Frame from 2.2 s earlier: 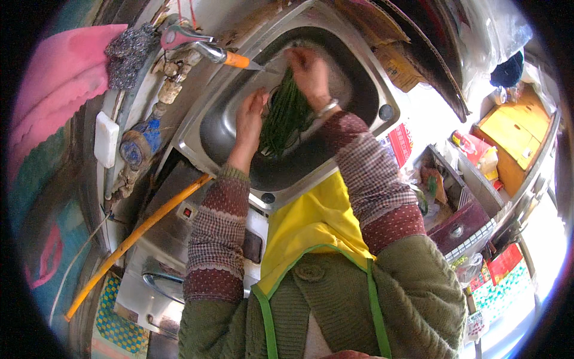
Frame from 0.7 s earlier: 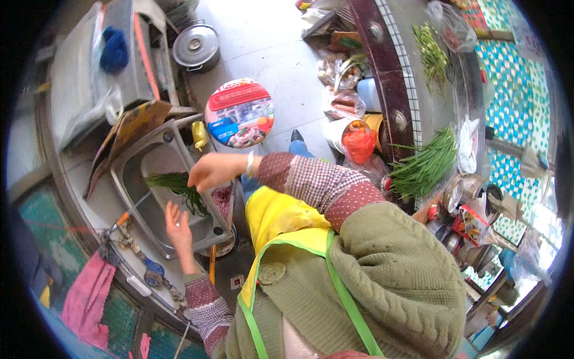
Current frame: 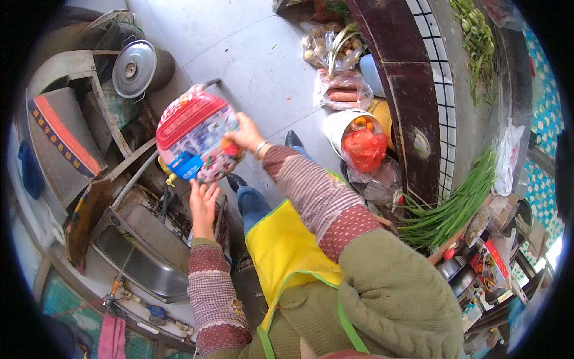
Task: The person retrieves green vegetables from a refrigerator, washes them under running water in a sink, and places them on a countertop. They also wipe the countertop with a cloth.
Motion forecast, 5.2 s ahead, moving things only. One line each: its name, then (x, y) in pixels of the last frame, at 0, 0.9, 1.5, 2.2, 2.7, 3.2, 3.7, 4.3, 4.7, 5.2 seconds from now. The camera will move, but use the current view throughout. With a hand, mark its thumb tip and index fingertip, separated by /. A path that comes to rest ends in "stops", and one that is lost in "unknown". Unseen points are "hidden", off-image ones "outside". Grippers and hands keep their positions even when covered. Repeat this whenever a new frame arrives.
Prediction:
large bunch of green chives: (456, 208) (456, 208) (456, 208) (435, 183) (168, 277) (168, 267) (174, 231) (174, 232) (174, 229) (180, 240)
stool with colorful round seat: (199, 136) (318, 27) stops
metal faucet lever: (107, 306) (107, 306) (107, 306) (107, 306) (107, 306) (107, 306) (107, 306) (108, 294) stops
left hand: (191, 179)/(199, 178) (270, 147)/(266, 132) (473, 185)/(471, 153) (463, 193)/(456, 170) (162, 300)/(144, 272) (134, 279)/(137, 269) (157, 239)/(158, 244) (157, 242)/(160, 240) (150, 229)/(152, 234) (149, 243)/(156, 237)
right hand: (226, 134)/(232, 120) (328, 62)/(339, 56) (476, 194)/(481, 200) (470, 176)/(454, 157) (144, 285)/(142, 261) (137, 254)/(144, 239) (133, 227)/(134, 217) (109, 294)/(105, 292) (139, 213)/(144, 202) (149, 238)/(151, 223)

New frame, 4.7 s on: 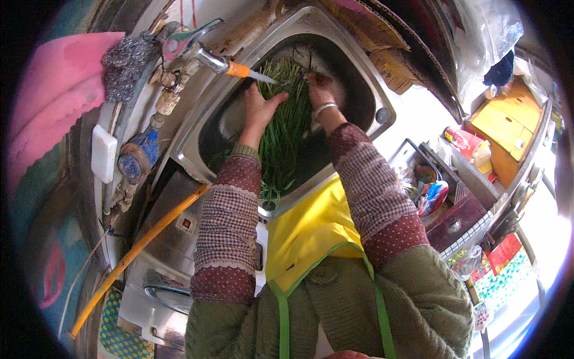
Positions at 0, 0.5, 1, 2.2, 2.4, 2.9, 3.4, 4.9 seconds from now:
large bunch of green chives: (283, 124) (277, 137) (288, 121) (274, 123) (279, 133) (279, 123) (288, 121) (280, 119)
left hand: (285, 95)/(252, 81) (271, 99)/(264, 97) (276, 89)/(271, 87) (263, 103)/(242, 109) (277, 108)/(260, 95) (255, 109)/(231, 110) (294, 108)/(284, 94) (286, 103)/(273, 93)
right hand: (301, 73)/(307, 75) (264, 89)/(277, 84) (291, 85)/(308, 74) (281, 81)/(291, 83) (259, 90)/(279, 76) (299, 76)/(315, 72) (277, 94)/(280, 88) (287, 78)/(278, 83)

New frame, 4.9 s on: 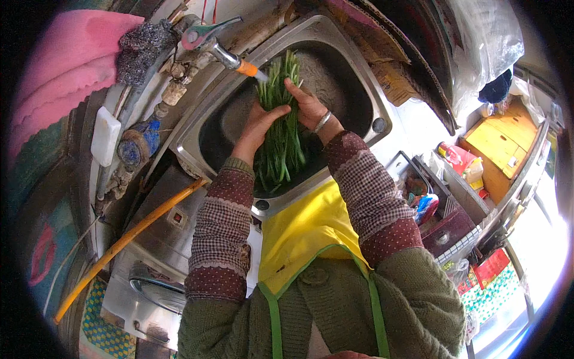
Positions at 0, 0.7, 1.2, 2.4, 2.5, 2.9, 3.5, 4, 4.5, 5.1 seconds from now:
large bunch of green chives: (279, 121) (274, 122) (285, 120) (278, 110) (279, 107) (279, 112) (284, 111) (287, 94) (281, 115) (269, 131)
left hand: (287, 106)/(275, 95) (269, 105)/(267, 105) (270, 89)/(263, 96) (264, 111)/(258, 104) (270, 105)/(262, 99) (273, 107)/(261, 99) (273, 89)/(262, 93) (270, 107)/(267, 95) (274, 107)/(260, 103) (263, 133)/(269, 118)
right hand: (290, 82)/(280, 87) (287, 95)/(290, 94) (291, 79)/(301, 79) (280, 94)/(284, 90) (286, 88)/(289, 88) (292, 93)/(286, 91) (282, 94)/(283, 86) (270, 133)/(288, 90) (282, 90)/(288, 91) (269, 109)/(269, 99)

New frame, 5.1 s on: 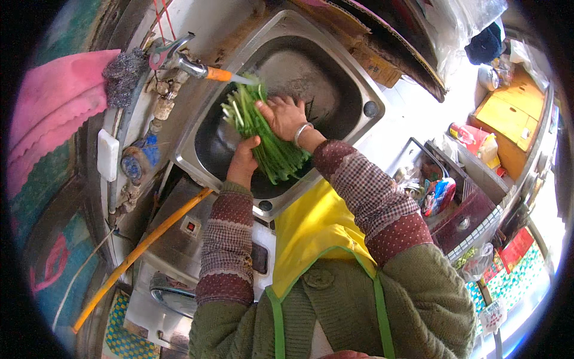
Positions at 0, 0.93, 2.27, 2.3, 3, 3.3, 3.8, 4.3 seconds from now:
large bunch of green chives: (265, 133) (173, 206) (201, 171) (200, 170) (215, 166) (230, 165) (246, 182) (251, 165)
left hand: (258, 135)/(264, 120) (186, 234)/(157, 184) (225, 186)/(210, 149) (217, 184)/(206, 145) (211, 176)/(220, 158) (232, 205)/(226, 172) (245, 200)/(246, 174) (232, 195)/(258, 185)
right hand: (260, 111)/(261, 101) (169, 82)/(199, 73) (201, 188)/(206, 151) (196, 199)/(203, 149) (215, 210)/(223, 144) (232, 224)/(231, 162) (245, 218)/(238, 194) (263, 207)/(252, 193)

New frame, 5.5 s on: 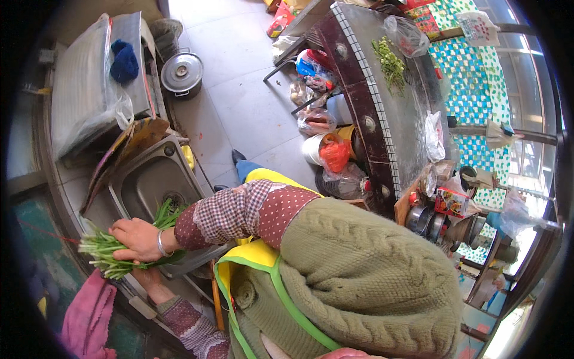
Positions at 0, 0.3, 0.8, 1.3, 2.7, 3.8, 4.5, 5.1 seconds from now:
large bunch of green chives: (135, 242) (142, 249) (155, 256) (182, 238) (193, 231) hidden hidden hidden
black scissors: hidden hidden hidden hidden hidden (418, 72) (404, 71) (406, 71)
left hand: (135, 258)/(126, 243) (142, 264)/(124, 249) (149, 267)/(135, 252) (201, 249)/(179, 236) (217, 265)/(204, 233) (244, 143)/(244, 135) (362, 42)/(368, 36) (385, 39)/(386, 38)
right hand: (120, 257)/(116, 236) (124, 264)/(109, 240) (140, 276)/(124, 249) (205, 249)/(173, 239) (224, 236)/(203, 234) (332, 112)/(334, 116) (394, 87)/(398, 84) (397, 89)/(401, 88)

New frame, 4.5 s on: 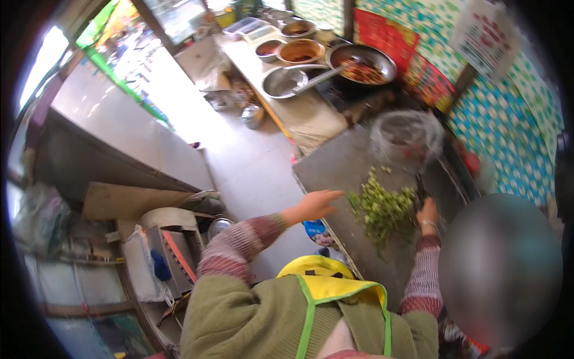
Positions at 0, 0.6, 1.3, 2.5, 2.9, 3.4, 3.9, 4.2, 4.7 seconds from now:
black scissors: (420, 193) (423, 192) (447, 203) (180, 193) (137, 262) (74, 297) (72, 294) (79, 288) (85, 313)
clear plastic bag with red smiley print: (406, 140) (404, 142) (354, 137) (153, 260) (163, 341) outside outside outside outside
left hand: (332, 210)/(342, 194) (384, 158)/(386, 155) (307, 125)/(316, 128) (158, 296)/(155, 297) (161, 348)/(163, 349) outside outside outside outside
right hand: (420, 210)/(425, 201) (423, 211)/(430, 204) (434, 210)/(437, 208) (209, 220)/(206, 209) (153, 257)/(152, 248) (83, 294)/(80, 286) (79, 291)/(75, 282) (90, 287)/(80, 278) (131, 341)/(127, 346)

